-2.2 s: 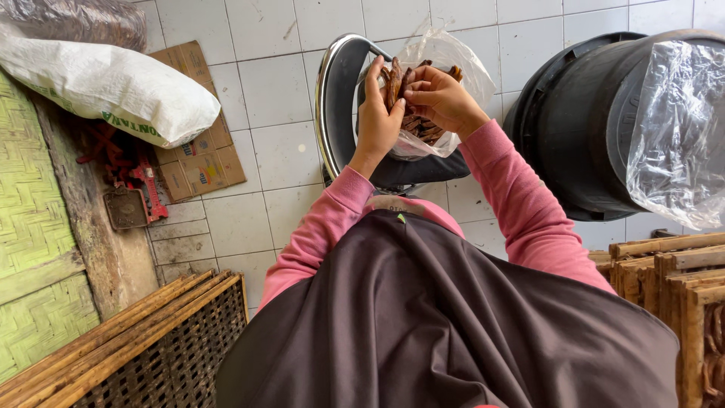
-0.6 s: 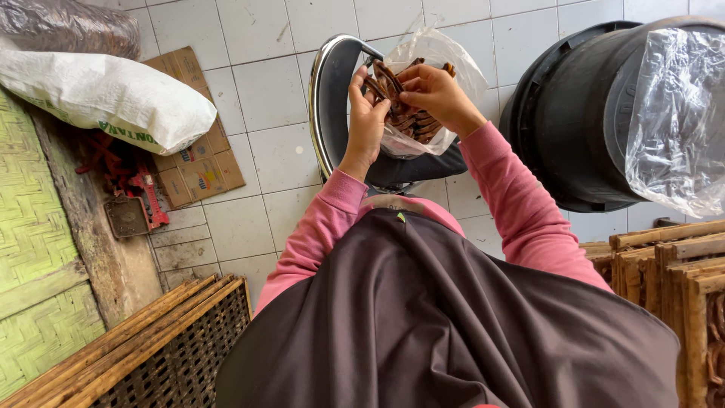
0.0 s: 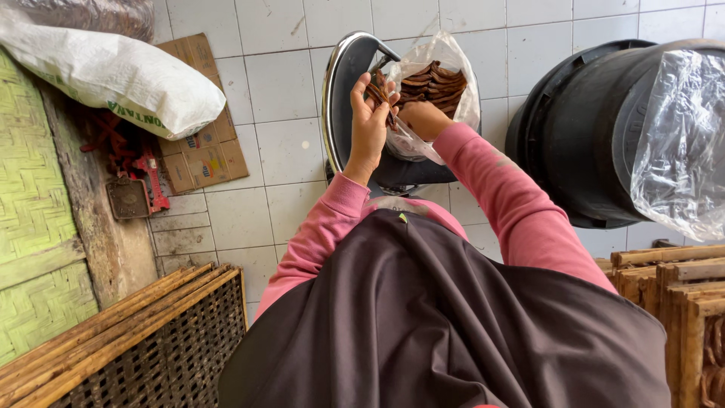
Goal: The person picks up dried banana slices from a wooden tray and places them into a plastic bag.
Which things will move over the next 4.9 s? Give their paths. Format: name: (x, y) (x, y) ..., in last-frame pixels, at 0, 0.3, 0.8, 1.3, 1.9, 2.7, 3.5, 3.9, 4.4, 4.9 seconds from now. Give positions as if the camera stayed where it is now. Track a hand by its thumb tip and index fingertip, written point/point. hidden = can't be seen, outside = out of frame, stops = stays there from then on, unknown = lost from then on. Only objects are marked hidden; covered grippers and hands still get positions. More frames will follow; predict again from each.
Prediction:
bunch of dried banana slices: (379, 95) (378, 95) (393, 92) (391, 102) (363, 101) (370, 101) (397, 127) hidden hidden hidden
left hand: (384, 103)/(370, 76) (384, 105)/(370, 77) (400, 107)/(378, 72) (405, 110)/(371, 69) (363, 99)/(349, 78) (382, 104)/(376, 89) (381, 150)/(351, 104) (374, 149)/(346, 106) (407, 124)/(386, 83) (558, 270)/(591, 220)
right hand: (410, 125)/(405, 124) (416, 130)/(410, 128) (419, 93)/(419, 91) (412, 111)/(407, 100) (407, 117)/(409, 111) (404, 119)/(397, 114) (402, 126)/(396, 126) (408, 130)/(409, 127) (539, 156)/(533, 144) (532, 394)/outside

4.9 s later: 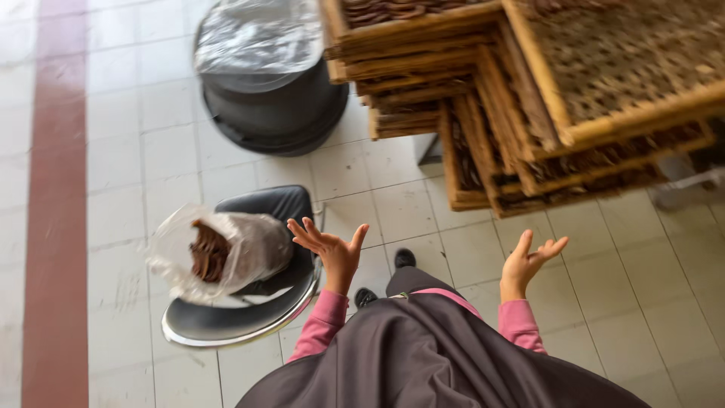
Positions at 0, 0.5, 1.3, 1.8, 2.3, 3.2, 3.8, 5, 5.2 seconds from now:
left hand: (367, 228)/(303, 222) (526, 187)/(516, 167) (593, 86)/(594, 68) outside outside outside outside outside outside
right hand: (523, 231)/(561, 238) (528, 215)/(532, 199) (592, 97)/(594, 91) outside outside outside outside outside outside

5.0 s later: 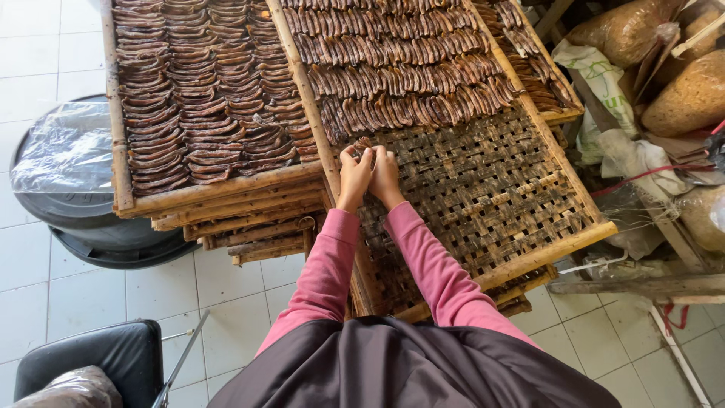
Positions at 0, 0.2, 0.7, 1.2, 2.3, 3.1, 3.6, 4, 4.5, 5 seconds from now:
bunch of dried banana slices: (364, 150) (360, 156) (313, 216) (240, 359) outside outside outside outside outside outside
left hand: (369, 150)/(351, 146) (366, 156)/(346, 152) (302, 231)/(307, 223) (219, 401)/(237, 374) outside outside outside outside outside outside
right hand: (361, 163)/(372, 152) (357, 167)/(365, 155) (308, 256)/(311, 227) (255, 393)/(252, 367) outside outside outside outside outside outside

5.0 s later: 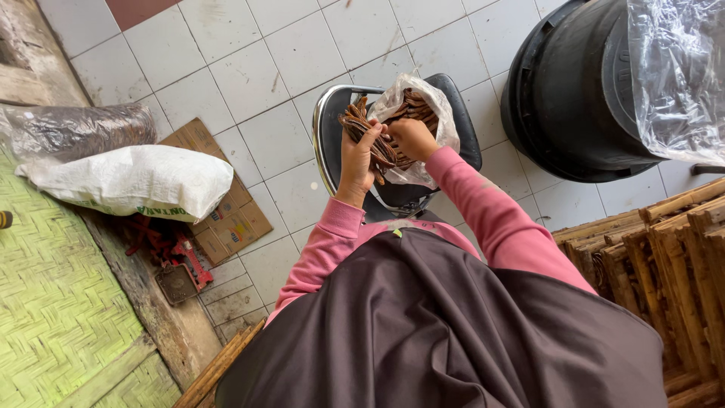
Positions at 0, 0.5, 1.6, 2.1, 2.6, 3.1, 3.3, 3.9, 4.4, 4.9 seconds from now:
bunch of dried banana slices: (366, 134) (368, 129) (360, 135) (368, 129) (343, 135) (349, 135) (353, 134) (367, 121) (337, 128) (348, 128)
left hand: (377, 129)/(368, 118) (391, 136)/(371, 116) (366, 133)/(360, 112) (385, 132)/(373, 108) (352, 137)/(346, 112) (356, 134)/(351, 115) (360, 134)/(357, 120) (380, 127)/(371, 102) (351, 122)/(334, 104) (361, 124)/(354, 113)
right hand: (395, 135)/(391, 135) (385, 121)/(384, 114) (389, 131)/(393, 127) (396, 142)/(396, 125) (425, 128)/(420, 119) (397, 136)/(394, 132) (400, 132)/(395, 126) (401, 121)/(398, 115) (420, 129)/(413, 129) (406, 120)/(406, 116)

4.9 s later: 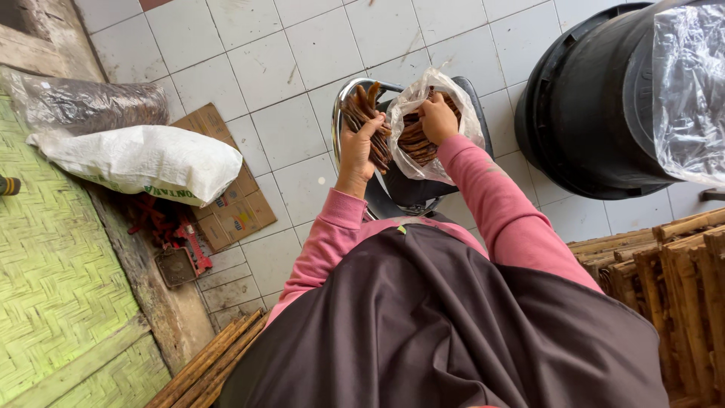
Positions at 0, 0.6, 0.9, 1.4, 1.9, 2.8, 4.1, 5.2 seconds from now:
bunch of dried banana slices: (367, 121) (392, 112) (373, 123) (359, 126) (369, 126) (361, 125) (378, 109) (367, 129)
left hand: (380, 119)/(374, 107) (404, 119)/(396, 104) (386, 121)/(376, 104) (372, 122)/(358, 107) (383, 126)/(373, 112) (369, 120)/(361, 108) (393, 117)/(371, 93) (363, 110)/(357, 101)
right hand: (424, 119)/(423, 115) (411, 127)/(413, 110) (439, 120)/(433, 111) (411, 116)/(406, 109) (417, 118)/(418, 115) (408, 111)/(407, 101) (412, 104)/(413, 98) (446, 116)/(439, 117)

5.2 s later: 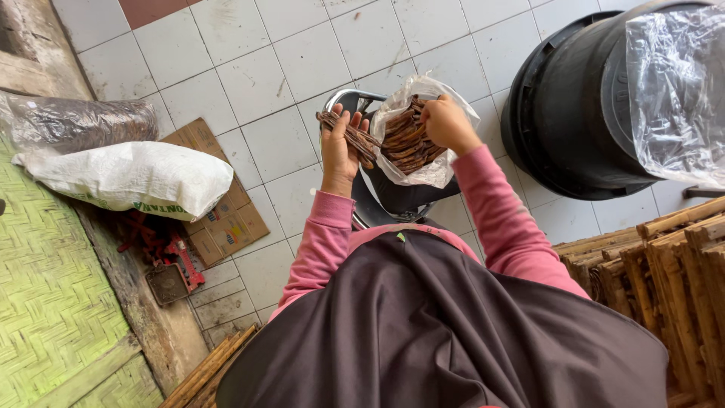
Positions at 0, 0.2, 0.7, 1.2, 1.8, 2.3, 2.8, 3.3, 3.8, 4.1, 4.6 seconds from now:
bunch of dried banana slices: (352, 135) (359, 138) (365, 135) (381, 129) (357, 147) (366, 108) (352, 133) (377, 122) (351, 117) (349, 120) (349, 124)
left hand: (348, 116)/(341, 107) (351, 126)/(343, 110) (358, 124)/(357, 113) (371, 121)/(369, 107) (361, 135)/(351, 121) (373, 115)/(363, 100) (357, 116)/(350, 107) (372, 113)/(377, 98) (331, 109)/(332, 98) (336, 112)/(334, 99) (339, 116)/(337, 103)
right hand: (430, 118)/(423, 120) (406, 115)/(403, 109) (404, 111)/(412, 97) (412, 129)/(408, 123) (435, 115)/(426, 113) (402, 128)/(395, 116) (408, 114)/(411, 106) (403, 112)/(399, 108) (400, 136)/(395, 131) (431, 146)/(430, 146) (410, 146)/(409, 147)

